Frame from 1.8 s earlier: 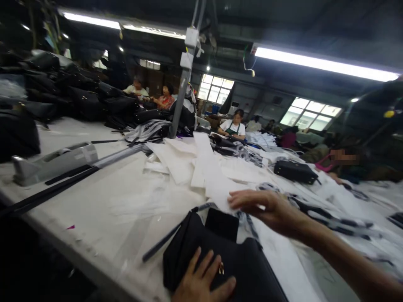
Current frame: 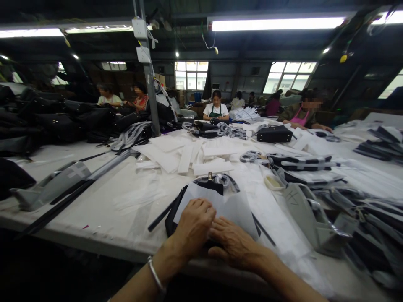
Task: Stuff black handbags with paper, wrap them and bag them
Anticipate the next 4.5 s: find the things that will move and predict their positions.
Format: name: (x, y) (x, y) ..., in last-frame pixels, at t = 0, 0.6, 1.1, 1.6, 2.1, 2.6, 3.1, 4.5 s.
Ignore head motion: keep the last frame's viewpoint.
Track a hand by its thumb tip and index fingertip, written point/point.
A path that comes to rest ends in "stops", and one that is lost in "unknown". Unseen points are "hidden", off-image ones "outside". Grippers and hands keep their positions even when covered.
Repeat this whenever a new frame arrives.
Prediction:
translucent white wrapping sheet: (215, 210) (211, 211) (210, 210) (208, 214) (210, 215) (211, 218) (212, 218) (212, 223)
left hand: (209, 217)/(209, 222) (200, 232)/(198, 233) (210, 211)/(211, 213) unknown
right hand: (209, 256)/(199, 230) (213, 217)/(206, 218) (214, 226)/(207, 223) (212, 199)/(206, 198) (214, 205)/(210, 202) (214, 205)/(212, 198) (215, 201)/(218, 205) (217, 201)/(212, 199)

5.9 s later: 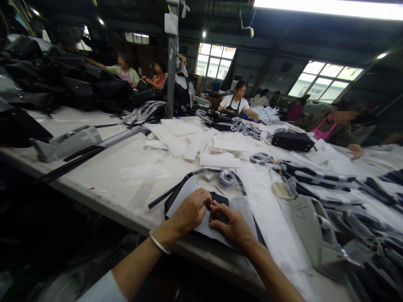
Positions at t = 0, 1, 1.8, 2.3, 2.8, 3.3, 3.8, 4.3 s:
left hand: (201, 206)/(210, 206) (204, 229)/(215, 223) (204, 229)/(216, 223) (204, 229)/(214, 225) (204, 228)/(212, 226) (204, 228)/(215, 222) (199, 231)/(213, 225) (206, 228)/(216, 224)
right hand: (210, 224)/(211, 220) (213, 217)/(206, 220) (218, 221)/(212, 226) (225, 235)/(218, 227) (212, 216)/(213, 222) (215, 216)/(209, 221) (213, 215)/(213, 220) (216, 228)/(215, 218)

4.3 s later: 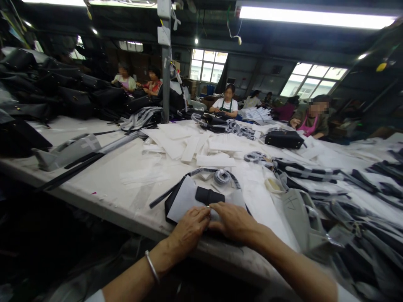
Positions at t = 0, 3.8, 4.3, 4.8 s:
left hand: (204, 224)/(213, 220) (212, 232)/(227, 220) (214, 229)/(224, 220) (216, 238)/(226, 226)
right hand: (212, 223)/(212, 214) (245, 241)/(243, 238) (246, 247)/(247, 237) (240, 239)/(226, 226)

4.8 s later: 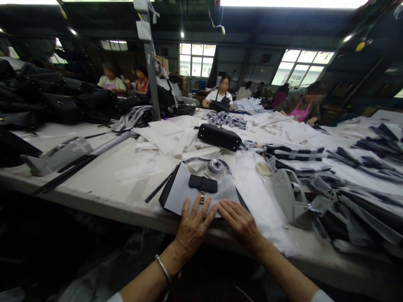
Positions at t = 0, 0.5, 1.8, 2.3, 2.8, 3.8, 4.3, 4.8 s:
folded white foam pad: (200, 154) (200, 154) (200, 154) (194, 156) (196, 165) (202, 200) stops
left hand: (209, 219)/(217, 207) (213, 216)/(218, 204) (218, 212)/(221, 209) unknown
right hand: (230, 217)/(216, 207) (230, 219)/(218, 204) (237, 208)/(241, 209) (207, 155)/(200, 153) (219, 171)/(208, 165) (216, 212)/(200, 201) (217, 223)/(208, 203) (220, 214)/(209, 203)

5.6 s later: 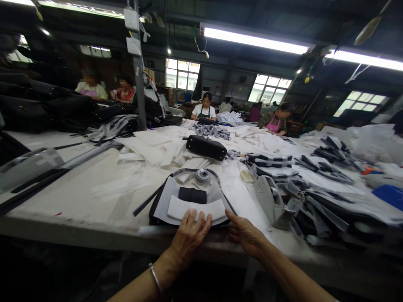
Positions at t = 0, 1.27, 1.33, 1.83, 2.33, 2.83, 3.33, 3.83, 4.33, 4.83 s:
black handbag with gold clasp: (190, 204) (189, 205) (189, 204) (185, 186) (179, 183) (180, 179) (176, 179) (182, 189) (187, 203) (186, 204)
translucent white wrapping sheet: (190, 204) (185, 205) (184, 204) (185, 173) (180, 168) (183, 164) (183, 161) (176, 190) (184, 205) (185, 206)
folded white foam pad: (196, 211) (189, 208) (189, 208) hidden hidden hidden hidden (178, 186) (188, 205) (188, 208)
long white tissue strip: hidden hidden hidden (254, 215) (241, 215) (242, 205) (195, 219) (231, 210) hidden hidden
left hand: (202, 227)/(211, 217) (192, 221)/(204, 214) (191, 222)/(205, 215) (173, 194)/(173, 186) (168, 192)/(164, 184) (173, 188)/(167, 179) (167, 189)/(165, 178) (184, 199)/(187, 189) (195, 222)/(203, 214) (195, 223)/(203, 215)
right hand: (225, 210)/(224, 218) (221, 211)/(218, 209) (221, 212)/(215, 211) (242, 201)/(243, 209) (228, 194)/(227, 197) (263, 182)/(265, 187) (177, 252)/(181, 257) (203, 171)/(203, 173) (233, 181)/(230, 181) (210, 183)/(209, 182)

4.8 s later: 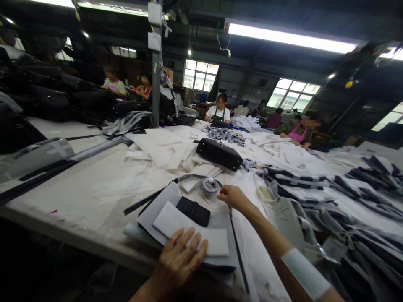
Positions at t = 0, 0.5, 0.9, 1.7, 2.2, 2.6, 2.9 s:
right hand: (219, 198)/(219, 197) (222, 205)/(223, 201) (219, 204)/(222, 199) (219, 203)/(222, 201) (218, 218)/(217, 201) (215, 212)/(211, 210) (217, 201)/(216, 205)

